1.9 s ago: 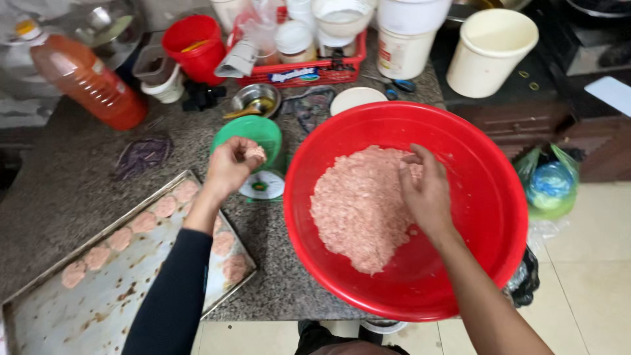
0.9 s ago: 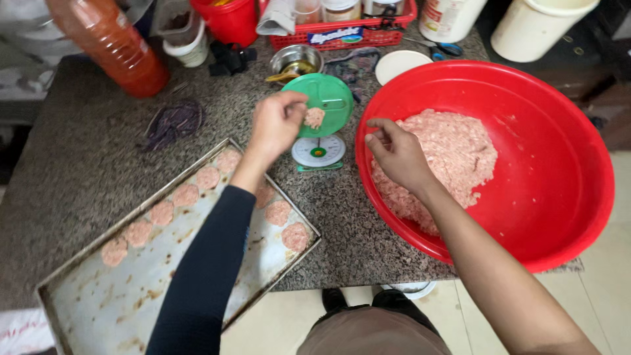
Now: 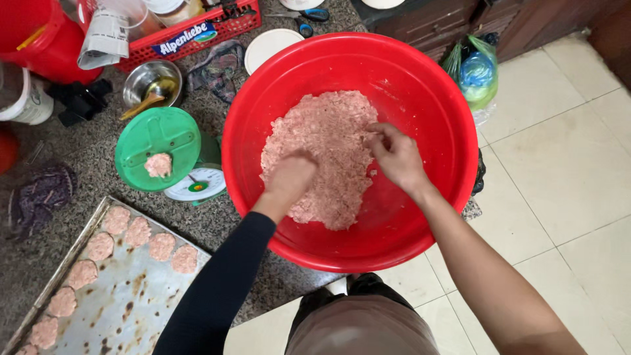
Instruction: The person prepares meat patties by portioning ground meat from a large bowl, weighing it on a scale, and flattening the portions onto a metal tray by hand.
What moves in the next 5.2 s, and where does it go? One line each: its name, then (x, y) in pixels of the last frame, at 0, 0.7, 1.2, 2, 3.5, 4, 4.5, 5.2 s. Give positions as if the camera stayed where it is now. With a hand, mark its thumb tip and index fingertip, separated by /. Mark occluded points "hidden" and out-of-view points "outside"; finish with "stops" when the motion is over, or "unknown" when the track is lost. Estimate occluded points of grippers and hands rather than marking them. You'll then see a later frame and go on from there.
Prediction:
ground meat portion: (159, 166) (159, 166) hidden hidden outside outside outside outside
left hand: (305, 174)/(308, 171) (291, 152)/(298, 138) (182, 141)/(181, 139) (186, 161)/(182, 145) outside outside outside outside
right hand: (374, 137)/(371, 128) (360, 134)/(358, 128) (335, 132)/(328, 125) (253, 149)/(251, 142) (70, 320)/(71, 317) outside/(39, 347) outside outside

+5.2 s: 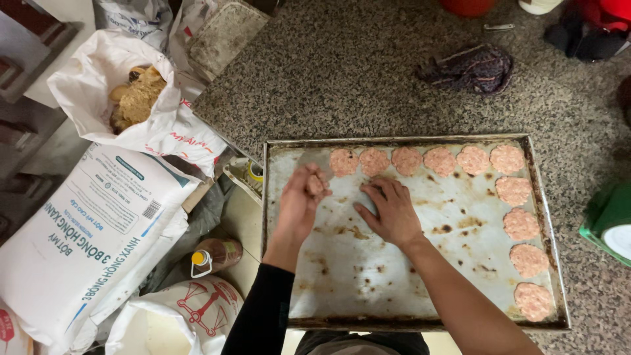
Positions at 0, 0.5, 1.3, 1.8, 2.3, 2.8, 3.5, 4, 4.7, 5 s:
ground meat portion: (315, 183) (309, 201) (303, 160) (310, 159) (317, 157) hidden hidden (316, 157) stops
left hand: (297, 170)/(313, 174) (294, 165)/(301, 191) (308, 169)/(310, 153) (325, 170)/(321, 146) (333, 181)/(321, 152) (331, 170)/(321, 144) (337, 172)/(327, 147) (330, 183)/(320, 155) (322, 180)/(316, 151) (327, 189)/(322, 161)

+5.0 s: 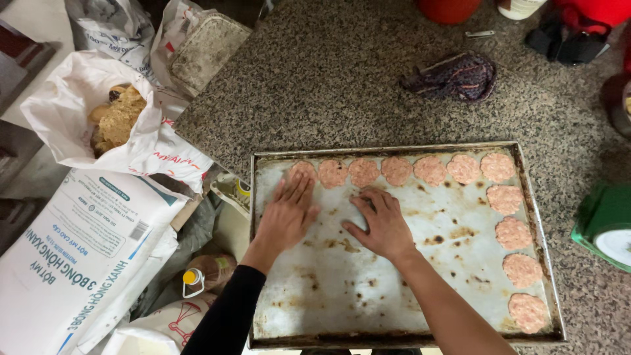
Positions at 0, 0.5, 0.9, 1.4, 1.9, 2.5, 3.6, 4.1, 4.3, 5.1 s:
left hand: (318, 205)/(311, 176) (317, 187)/(311, 164) (310, 197)/(303, 167) (323, 190)/(317, 166) (323, 201)/(317, 173) (314, 221)/(303, 190) (363, 201)/(357, 184) outside outside outside
right hand: (346, 225)/(354, 199) (347, 226)/(356, 201) (347, 225)/(357, 200) (347, 226)/(356, 200) (347, 225)/(356, 200) (348, 226)/(358, 201) (509, 248)/(504, 235) outside outside outside

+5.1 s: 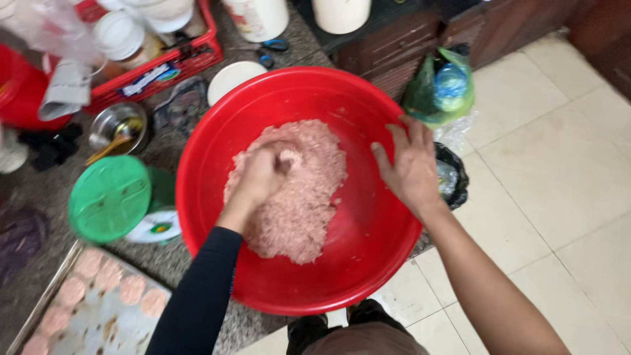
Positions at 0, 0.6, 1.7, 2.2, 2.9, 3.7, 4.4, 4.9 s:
ground meat portion: (288, 159) (269, 175) (172, 183) (127, 197) (103, 203) (103, 203) (103, 203) (96, 201)
left hand: (290, 163)/(295, 147) (262, 179)/(268, 165) (169, 189)/(174, 180) (105, 196)/(114, 183) (189, 213)/(195, 206) (214, 214)/(216, 208) (98, 193)/(99, 191) (109, 179)/(109, 180)
right hand: (377, 145)/(391, 125) (380, 146)/(396, 125) (277, 171)/(278, 148) (179, 204)/(182, 182) (222, 179)/(226, 167) (261, 178)/(262, 166) (184, 202)/(190, 189) (169, 211)/(177, 196)

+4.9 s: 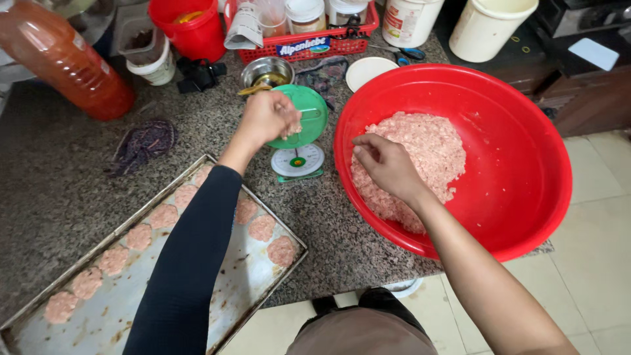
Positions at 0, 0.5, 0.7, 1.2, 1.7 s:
left hand: (295, 114)/(293, 115) (280, 125)/(288, 122) (278, 135)/(296, 125) (292, 87)/(291, 87) (378, 187)/(387, 186)
right hand: (356, 150)/(356, 141) (352, 152)/(351, 143) (349, 153)/(349, 147) (354, 146)/(351, 140) (405, 96)/(399, 94)

